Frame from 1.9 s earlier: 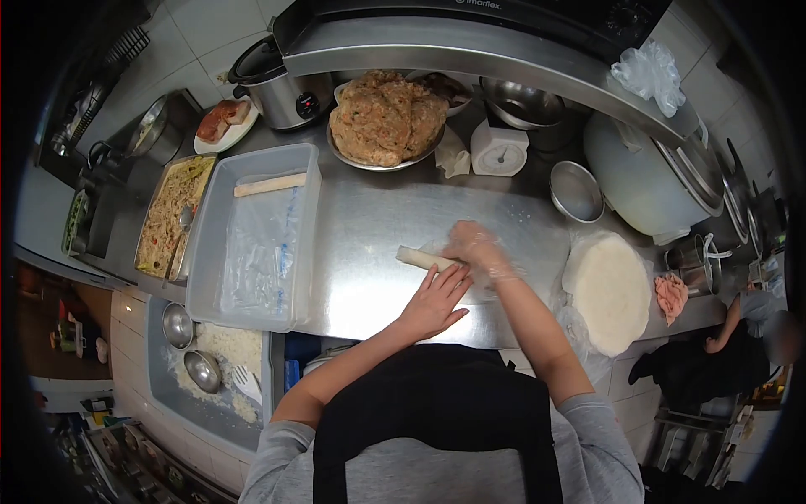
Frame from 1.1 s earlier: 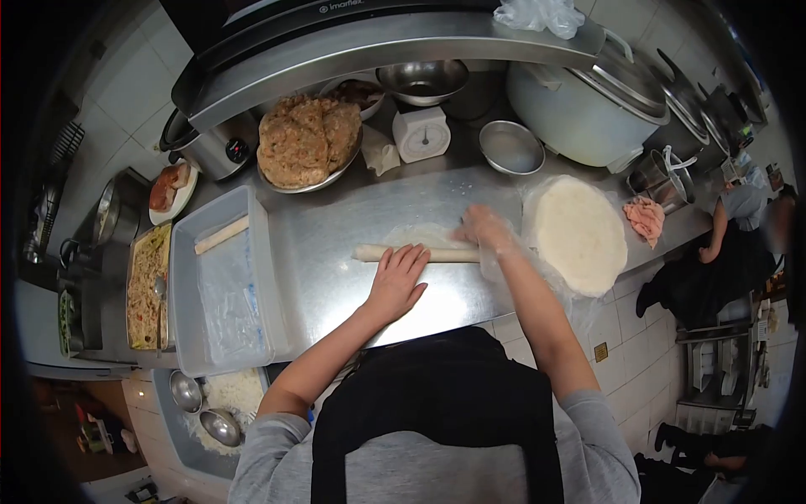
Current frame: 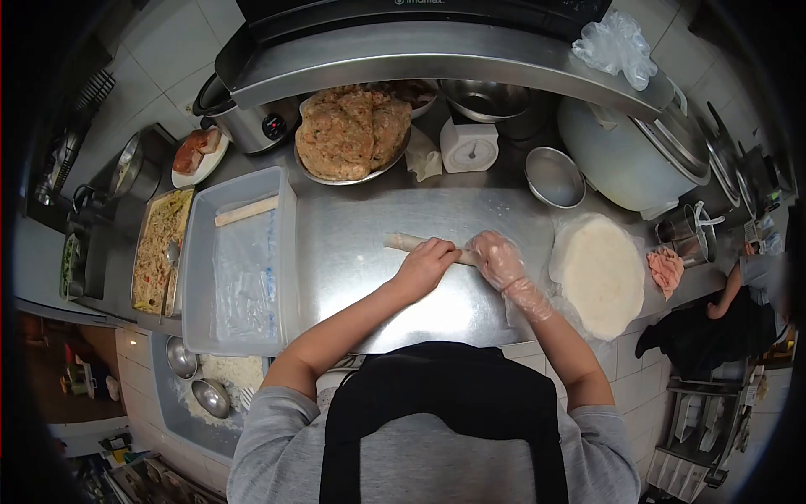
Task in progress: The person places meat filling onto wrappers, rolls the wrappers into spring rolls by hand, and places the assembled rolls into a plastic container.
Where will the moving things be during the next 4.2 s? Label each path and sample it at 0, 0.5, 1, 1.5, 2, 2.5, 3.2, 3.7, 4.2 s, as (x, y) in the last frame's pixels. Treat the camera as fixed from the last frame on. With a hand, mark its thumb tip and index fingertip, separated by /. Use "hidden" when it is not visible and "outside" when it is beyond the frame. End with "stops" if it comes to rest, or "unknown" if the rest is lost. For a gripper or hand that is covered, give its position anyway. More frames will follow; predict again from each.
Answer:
spring roll: (437, 251) (443, 235) (433, 284) (454, 240) (508, 235) (529, 246) (516, 237) (510, 233) (505, 238)
left hand: (447, 263)/(457, 253) (451, 244)/(458, 234) (454, 316)/(466, 287) (502, 265)/(501, 232) (527, 248)/(524, 235) (550, 265)/(544, 266) (551, 247)/(549, 182) (538, 247)/(528, 251) (539, 255)/(531, 253)
right hand: (474, 257)/(472, 250) (473, 241)/(472, 237) (477, 273)/(477, 266) (547, 288)/(548, 274) (511, 293)/(520, 260) (535, 266)/(538, 233) (494, 265)/(494, 244) (520, 288)/(530, 243) (531, 277)/(526, 243)

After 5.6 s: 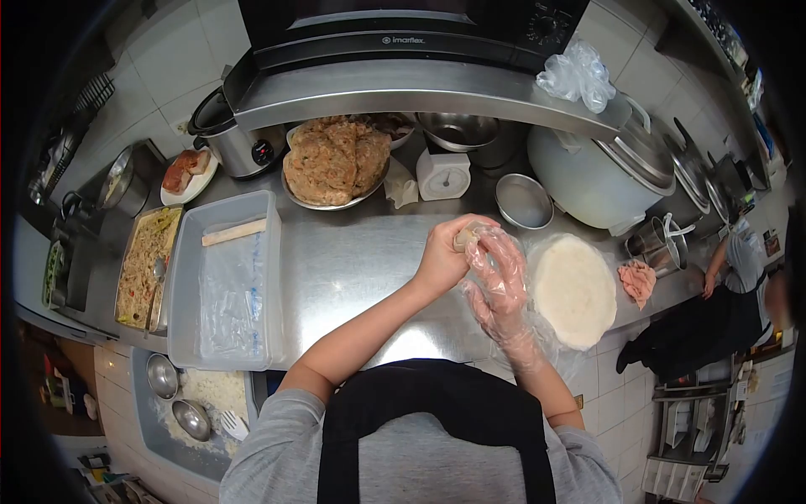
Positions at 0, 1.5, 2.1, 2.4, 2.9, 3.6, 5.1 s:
spring roll: (465, 239) (461, 266) (464, 267) (465, 267) (459, 266) (468, 243) (449, 268)
left hand: (488, 245)/(493, 232) (498, 245)/(489, 250) (497, 261)/(493, 257) (504, 277)/(497, 270) (503, 271)/(489, 274) (495, 262)/(500, 204) (490, 269)/(482, 269)
right hand: (463, 282)/(470, 248) (483, 268)/(475, 253) (472, 261)/(481, 241) (500, 275)/(494, 244) (484, 269)/(484, 244) (450, 278)/(445, 259) (474, 276)/(469, 247)

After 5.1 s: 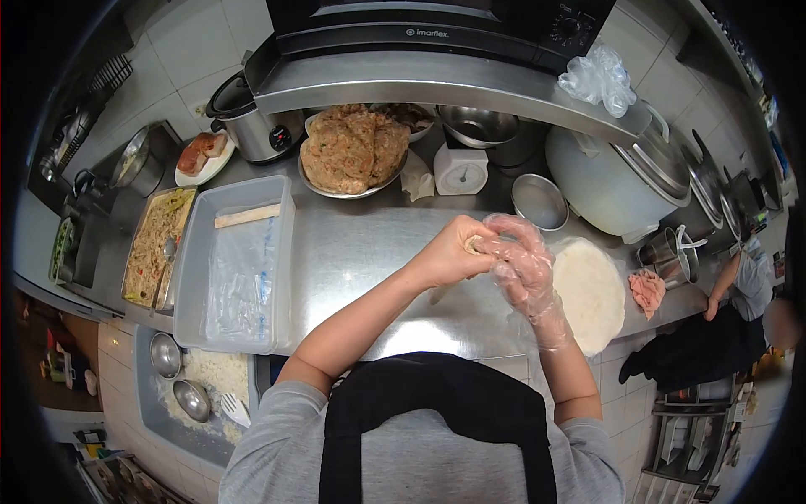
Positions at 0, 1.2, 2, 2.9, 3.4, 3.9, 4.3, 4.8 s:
spring roll: (462, 262) (377, 271) (238, 241) (243, 232) stops
round spring roll wrapper: hidden hidden hidden (584, 289) (584, 295) (468, 270) (433, 274) (421, 283)
left hand: (503, 266)/(495, 265) (408, 276)/(404, 269) (221, 229)/(236, 227) (265, 198)/(277, 180) (540, 271)/(537, 276) (419, 257)/(416, 256) (388, 278)/(386, 259) (368, 310)/(373, 300)
right hand: (487, 271)/(484, 242) (382, 295)/(373, 268) (292, 250)/(291, 234) (557, 288)/(563, 281) (552, 331)/(570, 296) (577, 306)/(590, 279) (472, 254)/(472, 223) (503, 257)/(504, 248)

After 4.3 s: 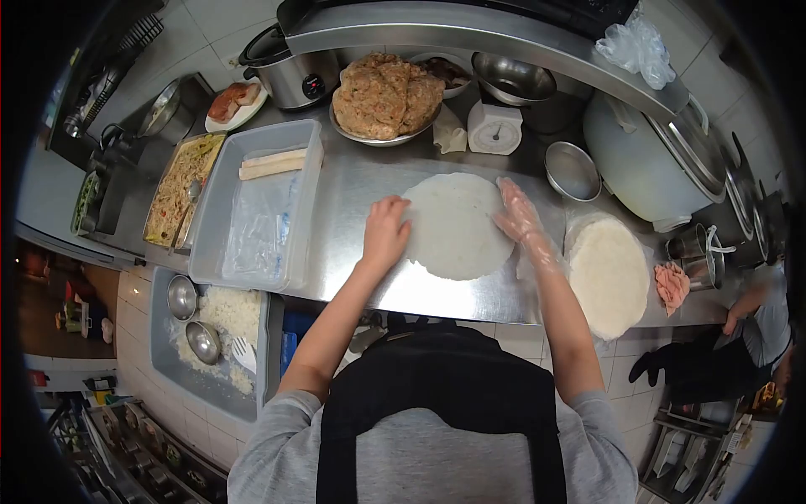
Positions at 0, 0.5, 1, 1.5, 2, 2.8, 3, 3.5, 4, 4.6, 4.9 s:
round spring roll wrapper: (456, 226) (443, 234) (447, 236) (458, 171) (449, 225) stops
left hand: (410, 226)/(410, 207) (386, 256)/(392, 247) (407, 205)/(401, 195) (438, 162)/(445, 156) (398, 260)/(402, 250) (378, 239)/(376, 227) stops
right hand: (499, 214)/(502, 182) (531, 221)/(532, 212) (512, 242)/(516, 232) (514, 249)/(459, 254) (496, 224)/(499, 210) (380, 75)/(386, 56) (363, 61)/(370, 46) (377, 56)/(386, 41) (377, 47)/(387, 31) (411, 44)/(424, 24) (421, 54)/(429, 30)

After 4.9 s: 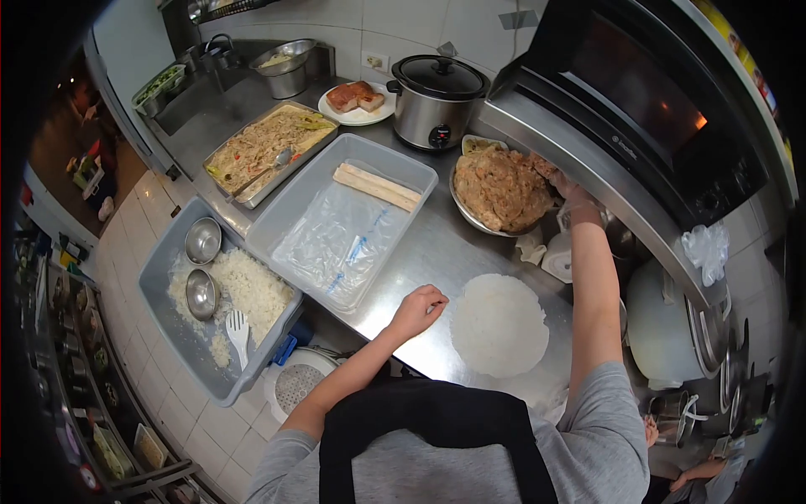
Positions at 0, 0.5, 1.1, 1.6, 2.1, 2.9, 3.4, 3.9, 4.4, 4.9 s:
portion of meat filling: (542, 166) hidden hidden (528, 163) (517, 167) hidden hidden (603, 235) stops
left hand: (441, 306)/(445, 302) (441, 306)/(445, 302) (441, 306)/(445, 302) (441, 306)/(444, 302) (442, 306)/(445, 302) (443, 306)/(447, 303) (443, 308)/(447, 303) (537, 284)/(541, 269) (571, 261)/(579, 217) (527, 285)/(535, 262)
right hand: (549, 169)/(564, 151) (539, 151)/(551, 140) (526, 157)/(536, 136) (512, 161)/(525, 147) (512, 163)/(518, 156) (632, 199)/(625, 188) (598, 224)/(600, 213) (656, 266)/(655, 258) (641, 331)/(636, 322) (578, 305)/(574, 302)

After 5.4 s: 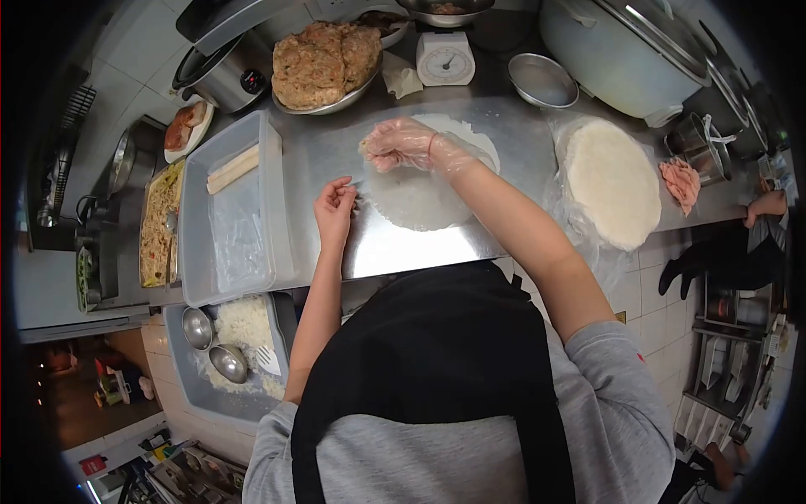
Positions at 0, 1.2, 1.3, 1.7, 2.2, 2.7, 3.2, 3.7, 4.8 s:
portion of meat filling: (446, 8) (446, 8) (446, 8) (446, 8) (446, 8) (446, 8) (456, 16) (469, 28) (422, 171)
steel weighing bowl: (446, 10) (446, 10) (446, 10) (446, 10) (446, 10) (446, 10) (463, 12) (445, 10) outside
left hand: (353, 187)/(351, 179) (359, 193)/(357, 187) (359, 193)/(357, 188) (359, 194)/(358, 186) (359, 193)/(359, 188) (373, 121)/(373, 115) (423, 21)/outside (430, 1)/outside (410, 230)/(411, 212)
right hand: (367, 146)/(366, 146) (292, 39)/(288, 34) (300, 35)/(297, 32) outside outside outside (432, 13)/(434, 5) (461, 30)/(453, 28) (424, 174)/(414, 141)

